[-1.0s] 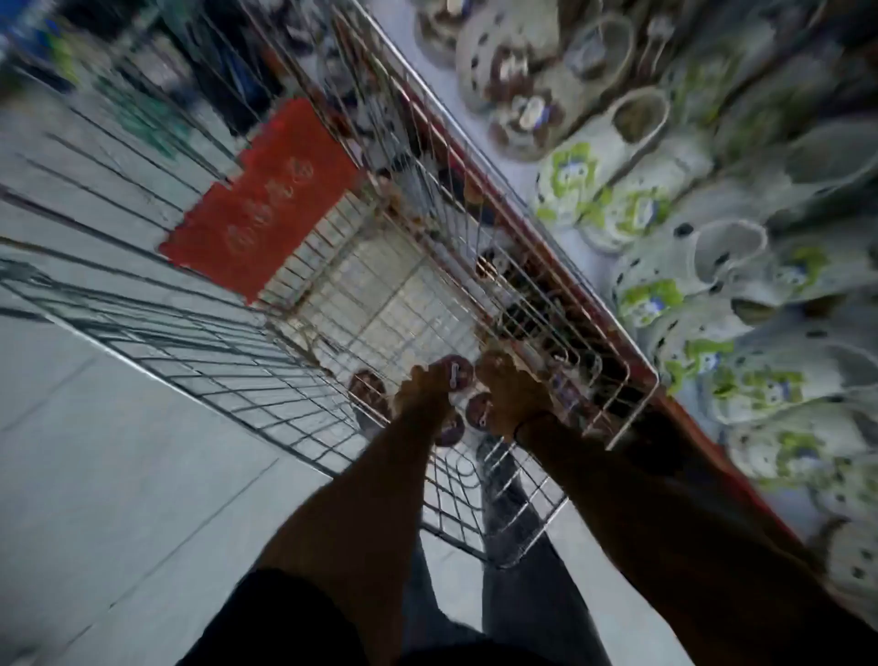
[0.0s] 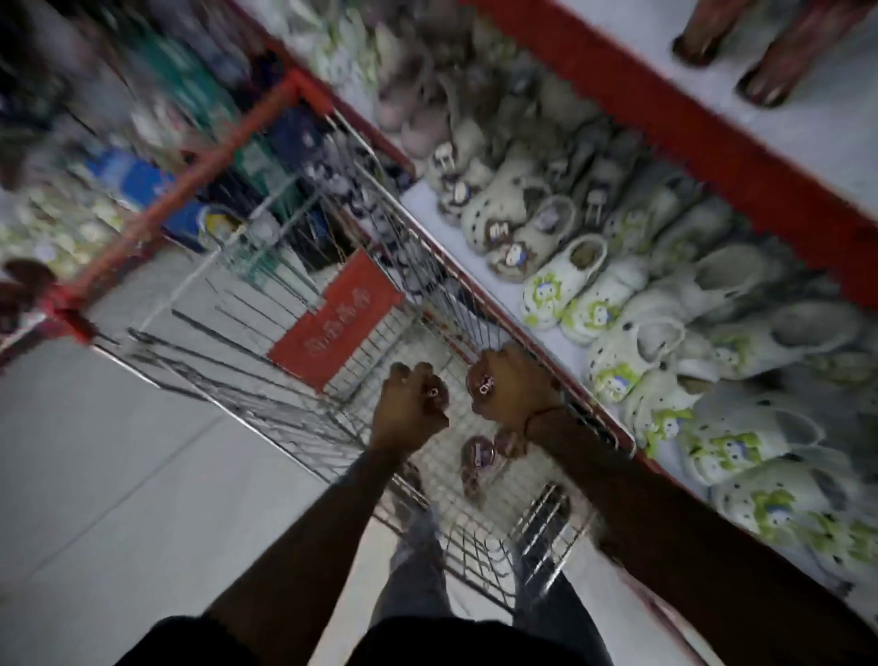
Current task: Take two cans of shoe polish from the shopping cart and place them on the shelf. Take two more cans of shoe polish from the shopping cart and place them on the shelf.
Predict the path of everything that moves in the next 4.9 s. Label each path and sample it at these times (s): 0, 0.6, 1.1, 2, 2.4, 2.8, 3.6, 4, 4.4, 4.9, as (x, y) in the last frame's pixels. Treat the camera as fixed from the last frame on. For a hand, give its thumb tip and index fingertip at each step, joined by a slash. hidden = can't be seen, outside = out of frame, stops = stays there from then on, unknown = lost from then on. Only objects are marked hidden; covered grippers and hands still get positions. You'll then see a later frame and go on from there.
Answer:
round Cherry shoe polish tin: (432, 394) (636, 86) (873, 171) outside outside stops
round Cherry shoe polish tin: (483, 383) (778, 75) outside outside outside stops
round Cherry shoe polish tin: (479, 452) (479, 452) (479, 452) (479, 452) (479, 452) (477, 444) (441, 395) (555, 216) outside outside
round Cherry shoe polish tin: (510, 442) (510, 442) (510, 442) (510, 442) (510, 442) (502, 436) (480, 390) (693, 189) outside outside
left hand: (443, 427)/(431, 379) (682, 140)/(674, 40) outside outside (530, 263)/(527, 244) (469, 448)/(465, 419) (444, 422)/(431, 379) (546, 268)/(516, 192) outside outside
right hand: (472, 410)/(485, 373) (804, 102)/outside outside outside (614, 256)/(614, 251) (497, 431)/(501, 430) (473, 416)/(475, 374) (608, 248)/(669, 160) outside outside

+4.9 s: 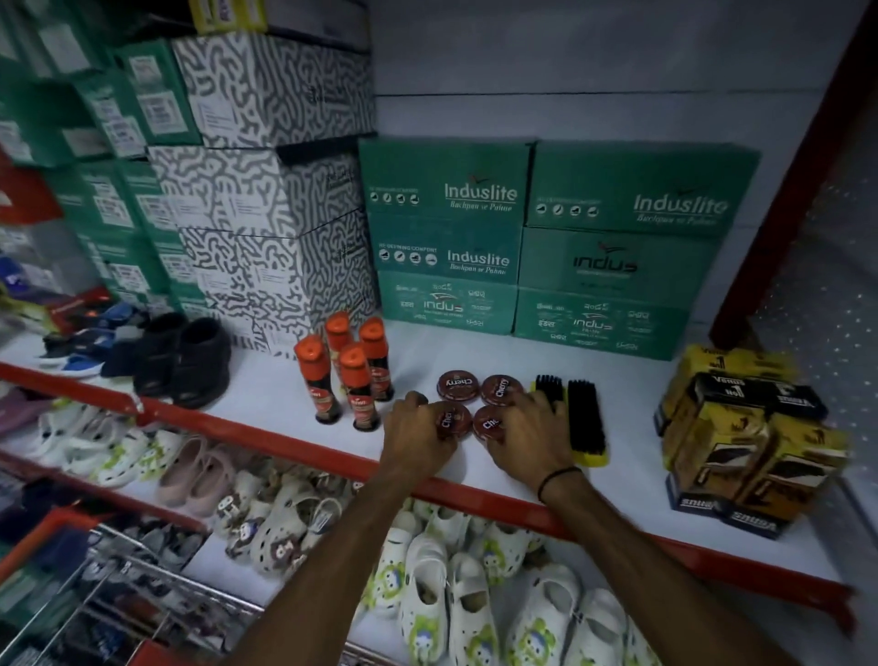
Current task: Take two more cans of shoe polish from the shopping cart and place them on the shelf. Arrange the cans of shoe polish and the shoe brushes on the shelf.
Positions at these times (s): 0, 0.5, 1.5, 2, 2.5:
left hand: (444, 441)/(450, 420) (450, 407)/(467, 377) (443, 412)/(455, 382) (443, 407)/(460, 379) (544, 446)/(538, 390)
right hand: (489, 437)/(492, 420) (504, 410)/(499, 389) (492, 412)/(491, 393) (492, 411)/(490, 389) (568, 439)/(563, 405)

